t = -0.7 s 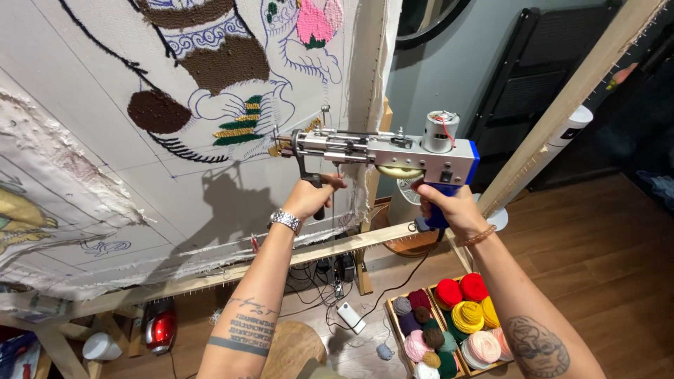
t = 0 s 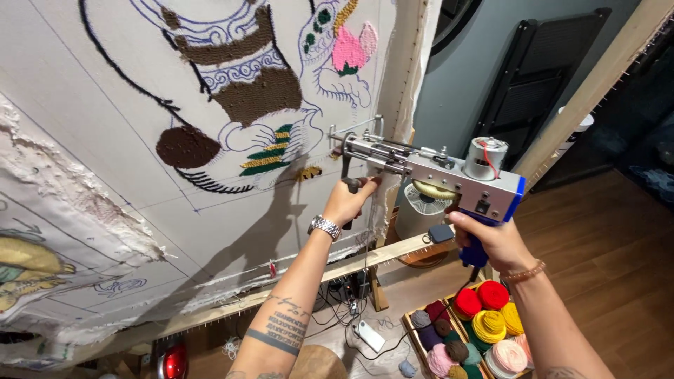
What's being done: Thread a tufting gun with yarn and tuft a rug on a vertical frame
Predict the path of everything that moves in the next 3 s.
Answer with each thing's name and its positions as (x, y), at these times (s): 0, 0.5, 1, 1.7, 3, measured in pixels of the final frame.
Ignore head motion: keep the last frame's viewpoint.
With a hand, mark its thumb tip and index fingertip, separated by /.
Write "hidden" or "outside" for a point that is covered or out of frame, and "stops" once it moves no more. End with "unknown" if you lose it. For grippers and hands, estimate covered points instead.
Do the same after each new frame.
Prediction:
silver and blue tufting gun: (442, 178) (428, 162) (420, 166) (407, 163) (409, 156)
left hand: (376, 185)/(372, 185) (365, 168)/(370, 168) (359, 157)/(364, 159) (358, 150)/(360, 157) (359, 145)/(358, 139)
right hand: (451, 214)/(459, 227) (440, 213)/(448, 217) (446, 238)/(447, 241) (405, 227)/(416, 230) (384, 219)/(386, 214)

